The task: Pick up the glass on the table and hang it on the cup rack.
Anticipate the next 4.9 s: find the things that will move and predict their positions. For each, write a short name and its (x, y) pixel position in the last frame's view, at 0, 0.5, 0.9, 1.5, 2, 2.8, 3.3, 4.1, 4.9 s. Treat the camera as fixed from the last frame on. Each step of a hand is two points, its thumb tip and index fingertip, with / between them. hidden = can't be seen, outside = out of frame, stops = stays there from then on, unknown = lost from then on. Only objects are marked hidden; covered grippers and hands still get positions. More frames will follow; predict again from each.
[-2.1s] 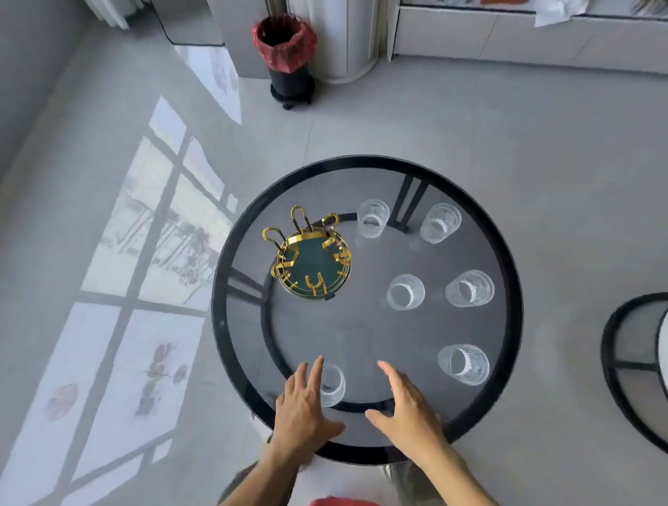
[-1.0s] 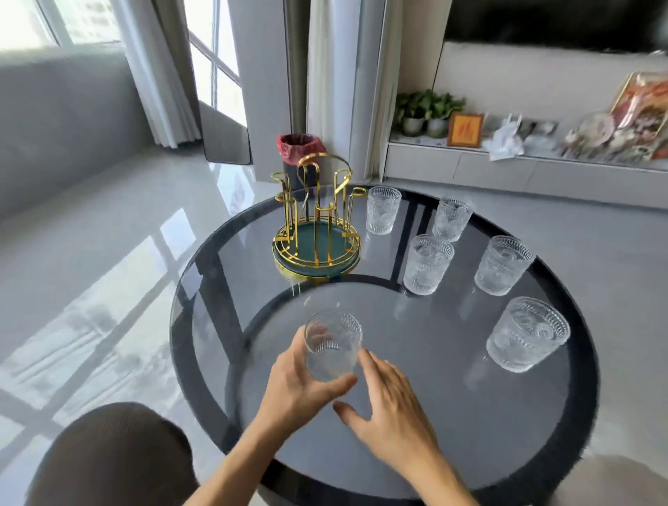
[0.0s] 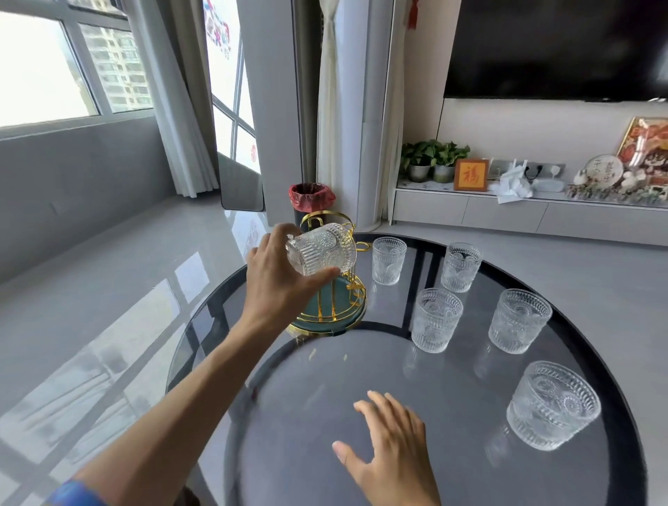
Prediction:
clear ribbed glass: (322, 251) (327, 266) (325, 289) (316, 294) stops
clear ribbed glass: (435, 319) (435, 319) (435, 319) (435, 312) (419, 269) (360, 265) (361, 279) stops
clear ribbed glass: (552, 405) (552, 405) (552, 405) (552, 405) (552, 405) (552, 405) (552, 405) (538, 395) (419, 257)
left hand: (341, 269)/(304, 233) (343, 275)/(317, 228) (340, 297)/(326, 256) (327, 264)/(315, 242) (325, 230)/(326, 209) (321, 232)/(329, 210) (327, 234)/(330, 212) (561, 439)/(527, 343) (386, 253)/(382, 221)
right hand: (337, 450)/(356, 418) (347, 440)/(359, 400) (403, 360)/(424, 322) (411, 327)/(448, 310) (398, 276)/(431, 256) (345, 274)/(355, 247) (353, 283)/(353, 252) (557, 337)/(544, 367) (444, 241)/(429, 248)

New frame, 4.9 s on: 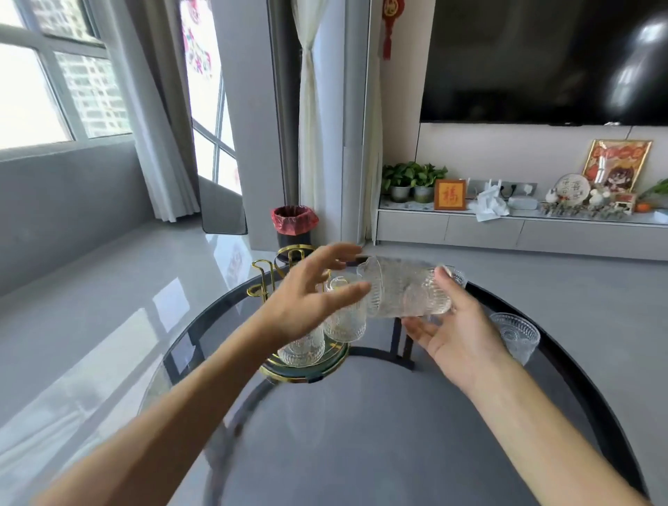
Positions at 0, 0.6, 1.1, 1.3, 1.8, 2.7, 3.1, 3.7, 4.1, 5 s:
clear ribbed glass: (405, 288) (339, 241) (333, 268) stops
clear ribbed glass: (515, 337) (515, 337) (515, 337) (515, 337) (515, 337) (473, 338) (423, 305) (325, 220) (301, 217) (298, 267)
left hand: (370, 288)/(365, 253) (295, 266)/(302, 237) (292, 264)/(302, 239) (297, 264)/(301, 236) (361, 296)/(343, 245) (453, 360)/(426, 296) (431, 322)/(395, 274) (300, 272)/(286, 237) (282, 278)/(276, 247) (279, 274)/(278, 249)
right hand: (430, 272)/(415, 278) (334, 244)/(331, 219) (331, 277)/(323, 258) (333, 272)/(324, 260) (438, 333)/(431, 311) (458, 361)/(473, 317) (420, 333)/(429, 269) (307, 207)/(342, 182) (283, 219)/(302, 188) (284, 250)/(294, 251)

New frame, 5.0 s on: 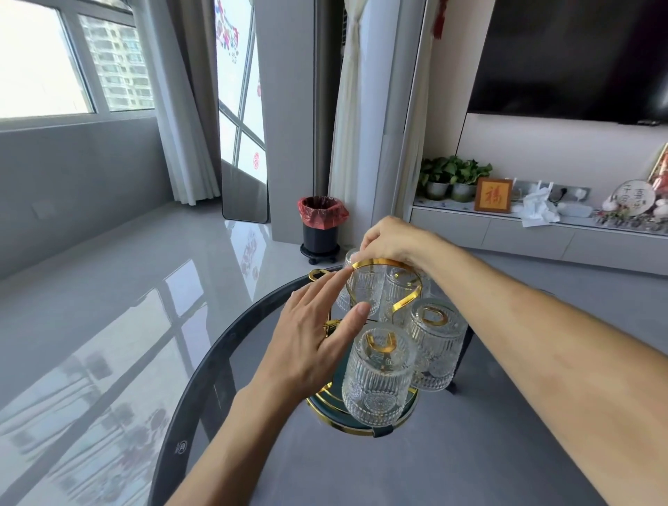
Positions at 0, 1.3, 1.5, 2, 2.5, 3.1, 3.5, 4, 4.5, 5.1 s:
clear ribbed glass: (450, 302) (450, 302) (457, 296) (528, 371) (562, 374) (316, 245) (318, 261) (315, 293) stops
left hand: (364, 304)/(352, 263) (486, 320)/(460, 268) (467, 312)/(444, 271) (564, 381)/(503, 332) (600, 437)/(504, 320) (350, 277)/(310, 223) (340, 290)/(309, 246) (334, 320)/(309, 281) (336, 277)/(309, 228) (598, 357)/(540, 291)
right hand: (348, 261)/(360, 263) (541, 423)/(536, 387) (541, 416)/(533, 390) (582, 420)/(578, 409) (596, 356)/(580, 322) (391, 245)/(378, 236) (376, 258)/(374, 277) (382, 258)/(371, 262) (419, 286)/(424, 243) (602, 388)/(637, 357)

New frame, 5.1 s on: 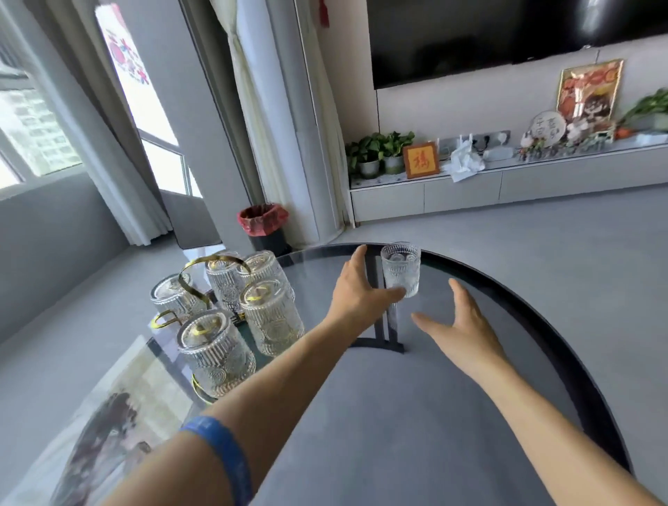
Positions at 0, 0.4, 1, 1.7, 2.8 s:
clear ribbed glass: (401, 269) (404, 269) (398, 304) (138, 313) (175, 334)
left hand: (407, 289)/(367, 246) (425, 260)/(391, 227) (409, 311)/(378, 273) (152, 341)/(97, 289) (188, 357)/(146, 323)
right hand: (416, 314)/(452, 280) (420, 340)/(438, 303) (413, 301)/(399, 312) (113, 264)/(122, 275) (195, 272)/(195, 252)

